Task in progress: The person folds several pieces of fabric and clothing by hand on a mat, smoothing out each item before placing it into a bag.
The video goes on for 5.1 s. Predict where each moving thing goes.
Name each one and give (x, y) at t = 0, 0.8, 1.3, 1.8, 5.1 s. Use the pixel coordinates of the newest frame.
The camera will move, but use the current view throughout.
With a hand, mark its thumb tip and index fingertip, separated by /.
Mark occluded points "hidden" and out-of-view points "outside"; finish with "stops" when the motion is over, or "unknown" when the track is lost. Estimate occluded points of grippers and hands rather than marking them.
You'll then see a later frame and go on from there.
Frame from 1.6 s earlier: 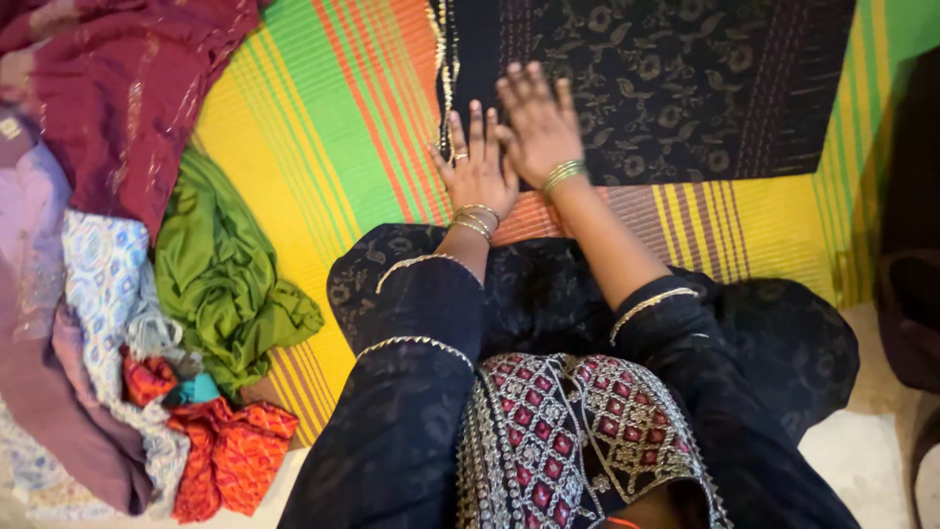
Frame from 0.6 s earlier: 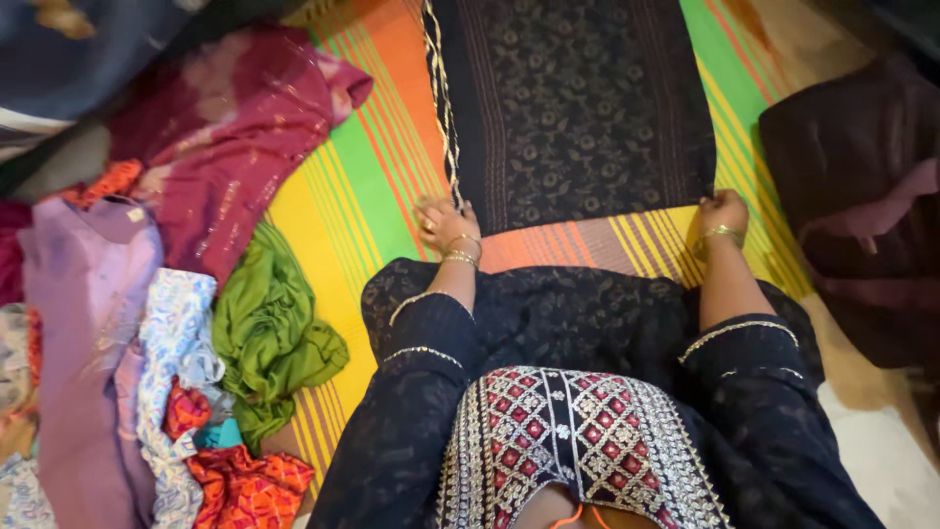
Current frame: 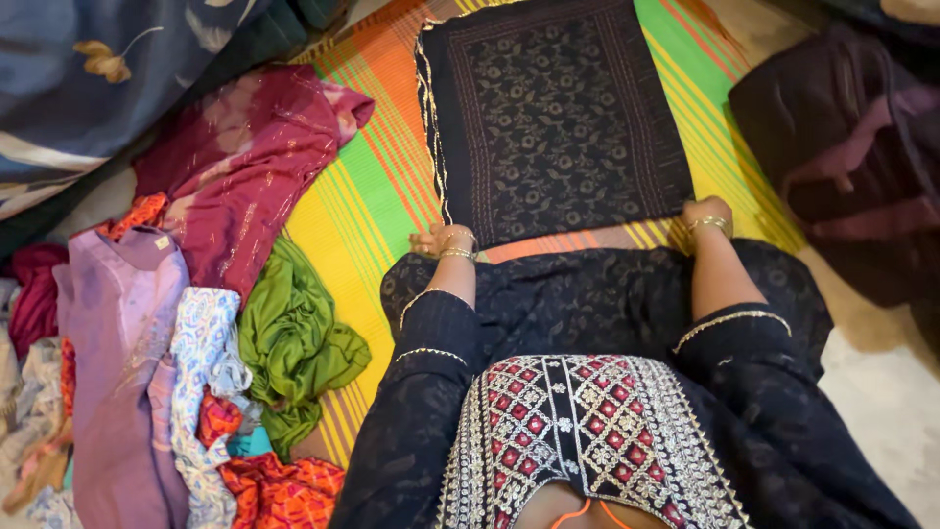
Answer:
black floral cloth with gold trim: (552, 121) (522, 90) stops
left hand: (453, 226)/(431, 222) (534, 155)/(525, 137) (482, 143)/(451, 126) (467, 101)/(473, 93) (485, 124)/(469, 121)
right hand: (687, 201)/(700, 204) (531, 139)/(530, 120) (622, 123)/(656, 96) (493, 145)/(498, 105) (603, 121)/(614, 119)

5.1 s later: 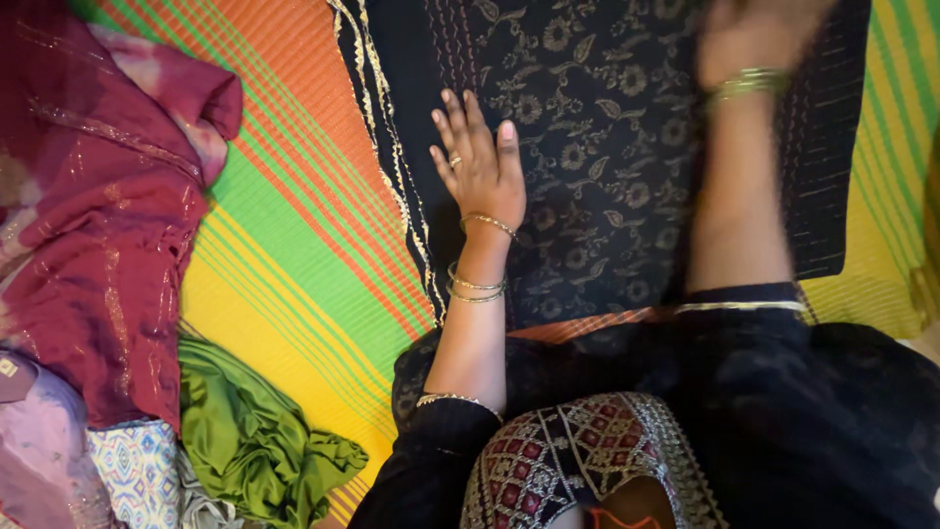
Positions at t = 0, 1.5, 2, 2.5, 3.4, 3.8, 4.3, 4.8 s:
left hand: (508, 125)/(465, 92) (431, 162)/(400, 138) (428, 165)/(407, 139) (435, 161)/(415, 126) (534, 146)/(494, 104) (536, 150)/(499, 105) (523, 147)/(480, 108) (507, 141)/(460, 113)

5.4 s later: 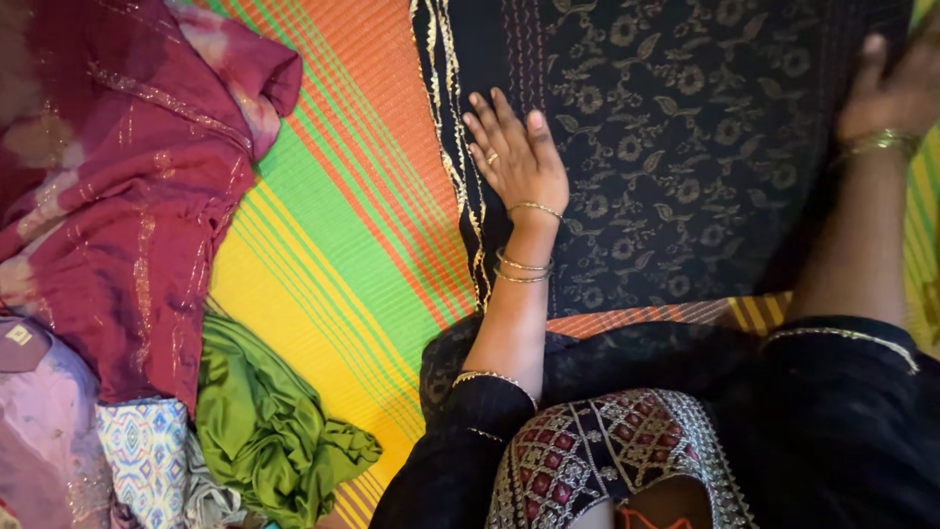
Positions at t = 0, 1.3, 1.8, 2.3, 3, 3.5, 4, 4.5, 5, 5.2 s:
left hand: (535, 116)/(490, 91) (543, 109)/(499, 82) (544, 121)/(497, 87) (558, 149)/(515, 110) (616, 208)/(591, 168) (611, 203)/(584, 160) (607, 203)/(581, 159) (614, 199)/(584, 158) (614, 204)/(589, 162) (615, 205)/(590, 162)
right hand: (857, 50)/(928, 8) (806, 24)/outside (501, 180)/(492, 130) (833, 180)/(918, 137) (810, 129)/(901, 72) (649, 145)/(682, 78) (893, 8)/outside (656, 112)/(575, 131) outside outside

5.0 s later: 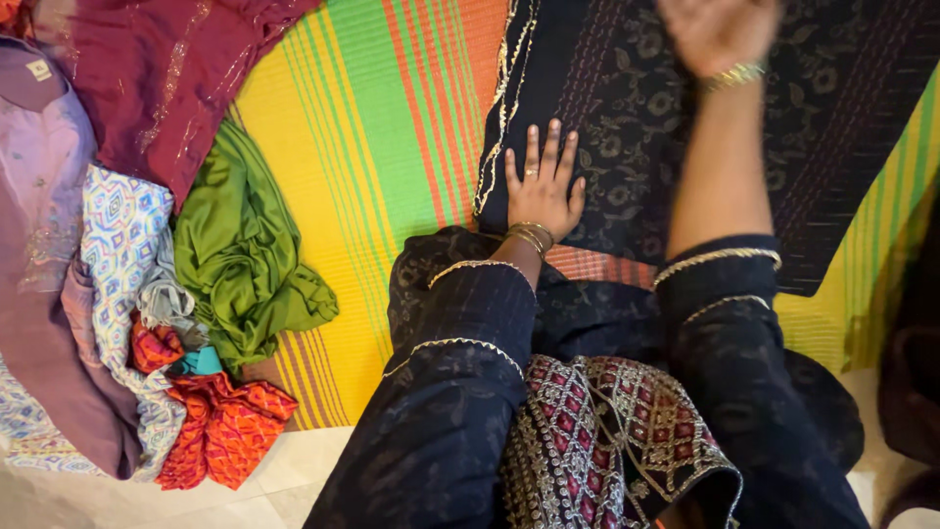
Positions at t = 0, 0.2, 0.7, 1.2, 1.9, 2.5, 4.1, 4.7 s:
right hand: outside (933, 53)/(891, 15) (700, 123)/(643, 99) outside/(906, 142) (733, 74)/(664, 82) (702, 108)/(689, 103) unknown

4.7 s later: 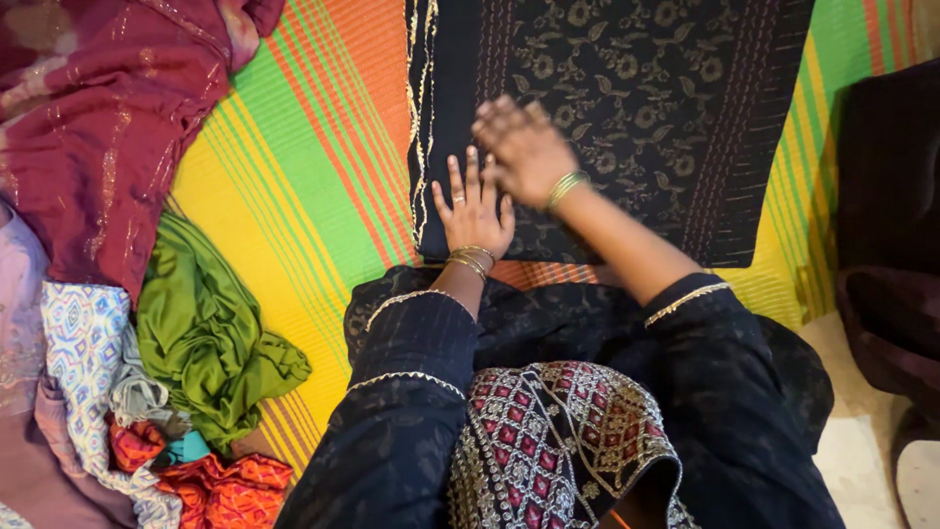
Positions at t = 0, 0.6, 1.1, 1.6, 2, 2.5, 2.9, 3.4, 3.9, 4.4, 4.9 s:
left hand: (507, 201)/(488, 160) (501, 195)/(483, 154) (501, 191)/(482, 148) (505, 185)/(487, 143) (513, 178)/(497, 137) unknown
right hand: (487, 169)/(482, 116) (653, 93)/(704, 60) (575, 128)/(611, 86) (681, 135)/(730, 111) (528, 167)/(551, 124) (745, 155)/(798, 137) (569, 175)/(598, 124) (650, 134)/(701, 98) (713, 137)/(777, 116) (711, 154)/(775, 150) (689, 177)/(710, 156)

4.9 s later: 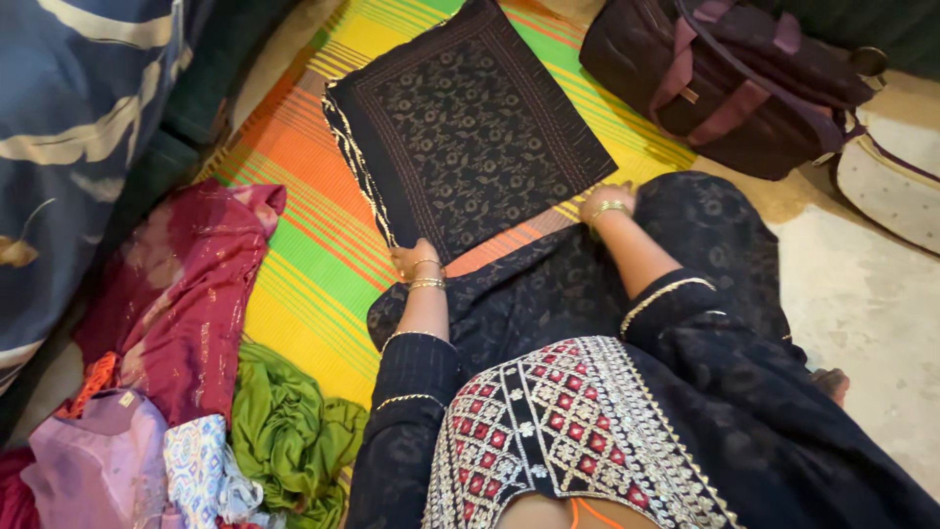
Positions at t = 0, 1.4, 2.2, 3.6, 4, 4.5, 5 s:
left hand: (421, 239)/(386, 250) (486, 204)/(475, 206) (488, 202)/(475, 206) (516, 215)/(505, 219) (527, 212)/(507, 220) (525, 212)/(508, 216) (531, 217)/(517, 215)
right hand: (588, 218)/(597, 202) (567, 202)/(582, 183) (560, 190)/(570, 186) (642, 174)/(654, 178) (666, 146)/(693, 141) (637, 177)/(655, 174) (654, 197)/(659, 191)

